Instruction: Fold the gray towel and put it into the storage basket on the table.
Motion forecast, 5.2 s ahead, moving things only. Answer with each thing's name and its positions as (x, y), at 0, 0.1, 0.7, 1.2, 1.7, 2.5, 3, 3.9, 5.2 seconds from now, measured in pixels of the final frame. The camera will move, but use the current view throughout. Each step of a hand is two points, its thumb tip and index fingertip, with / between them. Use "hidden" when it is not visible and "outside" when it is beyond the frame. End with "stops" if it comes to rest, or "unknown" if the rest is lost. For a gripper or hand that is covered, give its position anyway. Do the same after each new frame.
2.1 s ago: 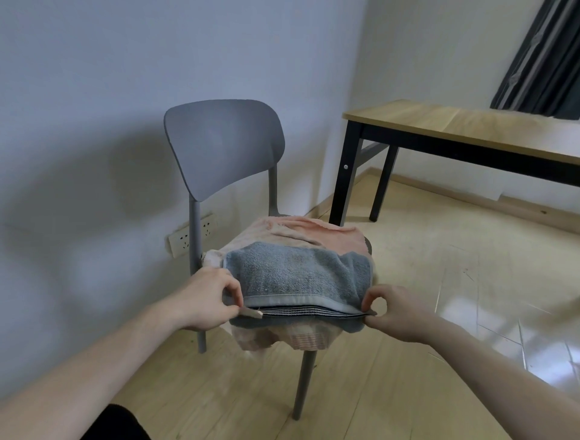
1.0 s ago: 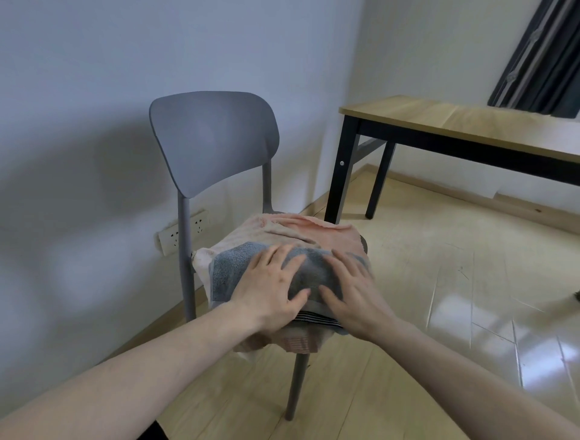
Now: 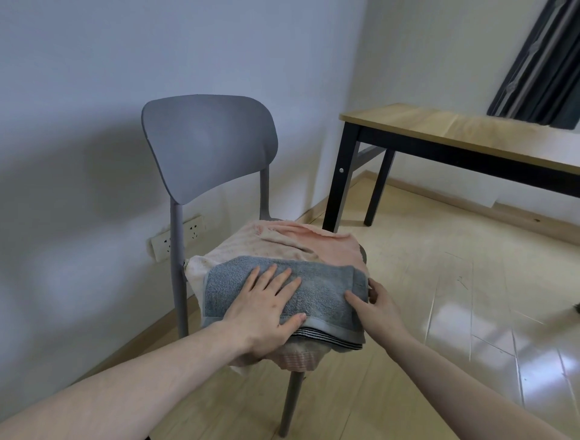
gray towel: (301, 298) (301, 298) (302, 299) (303, 297) (310, 285) (294, 290) (273, 303) (262, 288) (262, 294)
left hand: (303, 311)/(300, 273) (304, 311)/(300, 272) (304, 310)/(301, 271) (305, 309)/(300, 270) (303, 300)/(298, 257) (246, 273)/(233, 253) (227, 270)/(229, 277) (239, 276)/(230, 279) (251, 278)/(228, 263)
right hand: (346, 290)/(360, 280) (348, 290)/(355, 285) (350, 290)/(360, 285) (354, 277)/(356, 278) (374, 263)/(369, 262) (335, 242)/(327, 240) (246, 269)/(244, 267) (250, 350)/(244, 312) (269, 299)/(289, 257)

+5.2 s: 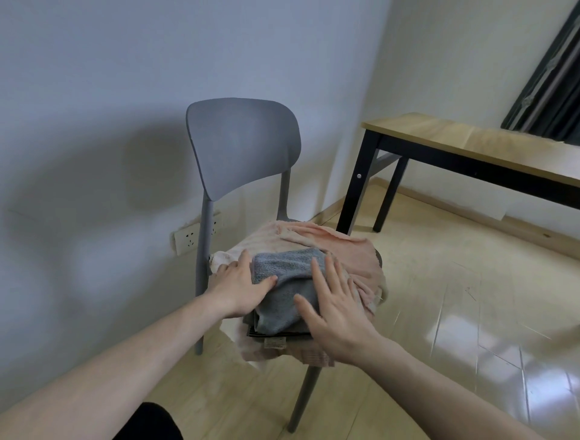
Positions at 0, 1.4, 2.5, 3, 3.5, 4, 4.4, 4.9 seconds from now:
gray towel: (286, 290) (318, 290) (325, 280) (339, 215) outside outside outside outside
left hand: (276, 275)/(252, 260) (297, 263)/(279, 254) (298, 264)/(294, 231) (311, 222)/(324, 205) (499, 4)/outside outside outside outside
right hand: (297, 295)/(315, 256) (341, 298)/(361, 264) (346, 278)/(356, 254) (367, 237)/(376, 212) (570, 36)/(565, 32) outside outside outside

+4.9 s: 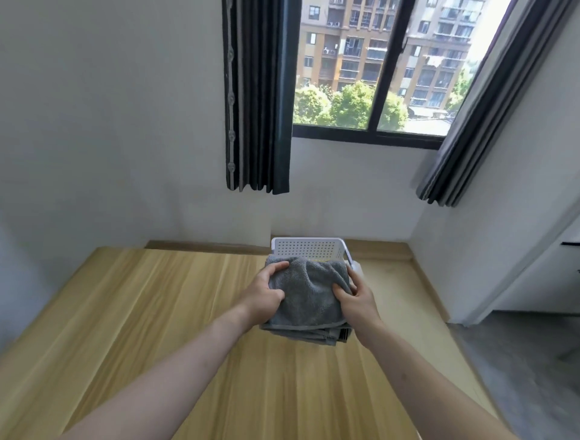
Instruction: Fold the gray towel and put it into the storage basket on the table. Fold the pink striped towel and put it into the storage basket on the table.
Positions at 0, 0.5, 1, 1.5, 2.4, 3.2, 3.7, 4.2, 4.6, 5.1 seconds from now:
gray towel: (308, 298) (314, 249) (305, 255) (300, 271) (295, 267) hidden hidden hidden hidden hidden
left hand: (279, 293)/(291, 264) (291, 253)/(296, 236) (289, 252)/(290, 246) (291, 258)/(282, 262) (146, 398)/(142, 366) unknown
right hand: (332, 283)/(340, 263) (328, 244)/(331, 230) (319, 255)/(320, 245) (310, 271)/(312, 265) (190, 350)/(179, 321) outside unknown

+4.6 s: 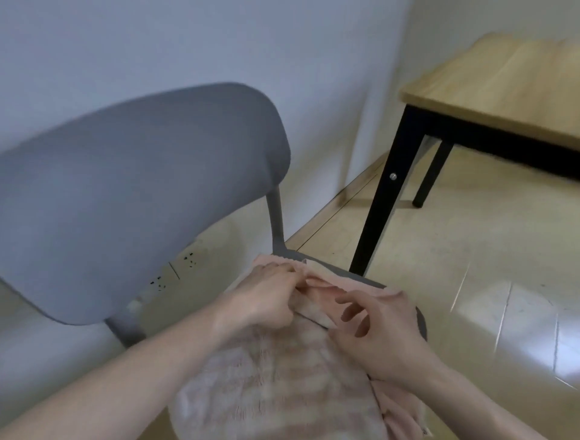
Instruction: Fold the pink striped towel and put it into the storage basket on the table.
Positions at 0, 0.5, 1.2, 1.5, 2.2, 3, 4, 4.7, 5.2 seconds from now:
pink striped towel: (276, 381) (269, 378) (270, 403) outside hidden hidden hidden hidden outside
left hand: (284, 304)/(308, 287) (307, 280)/(299, 284) (301, 259)/(290, 270) (279, 233)/(271, 244) unknown
right hand: (325, 332)/(334, 303) (327, 318)/(334, 328) (328, 328)/(319, 327) (323, 394)/(313, 349) outside outside outside outside outside

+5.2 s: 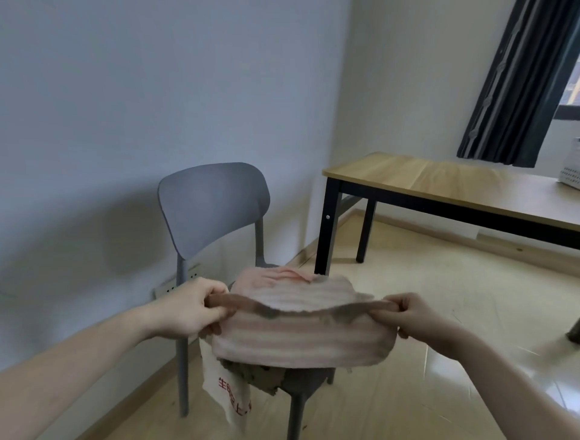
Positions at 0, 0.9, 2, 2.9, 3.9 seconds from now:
pink striped towel: (304, 331) (296, 309) (297, 306) (267, 307) (262, 305)
left hand: (232, 310)/(221, 317) (248, 266)/(244, 278) (282, 337)/(276, 308) (234, 306)/(243, 295) (230, 337)/(246, 321)
right hand: (369, 312)/(376, 326) (347, 268)/(348, 268) (341, 278)/(344, 262) (259, 264)/(267, 244) (280, 338)/(269, 318)

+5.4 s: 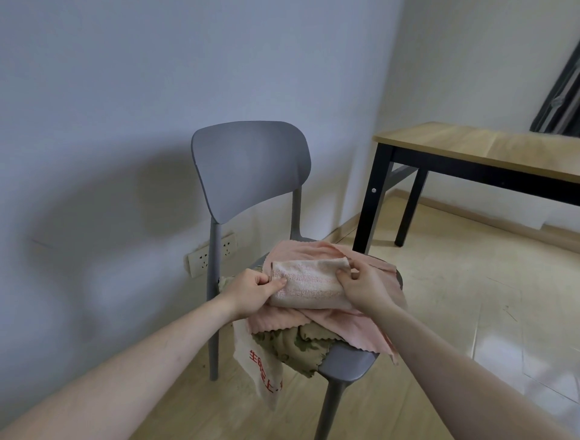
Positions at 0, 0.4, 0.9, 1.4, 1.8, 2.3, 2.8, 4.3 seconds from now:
pink striped towel: (310, 284) (307, 290) (309, 286) (321, 304) (321, 306) (324, 307) (346, 222) outside
left hand: (287, 279)/(261, 296) (284, 283)/(266, 292) (289, 281)/(272, 266) (301, 292)/(285, 274) (293, 293)/(290, 284) (306, 305)/(289, 300) (325, 213)/(317, 211) outside
right hand: (339, 263)/(338, 264) (332, 276)/(341, 277) (336, 280)/(334, 275) (345, 279)/(349, 271) (345, 273)/(351, 273) (350, 293)/(353, 301) (373, 220)/(373, 220) outside

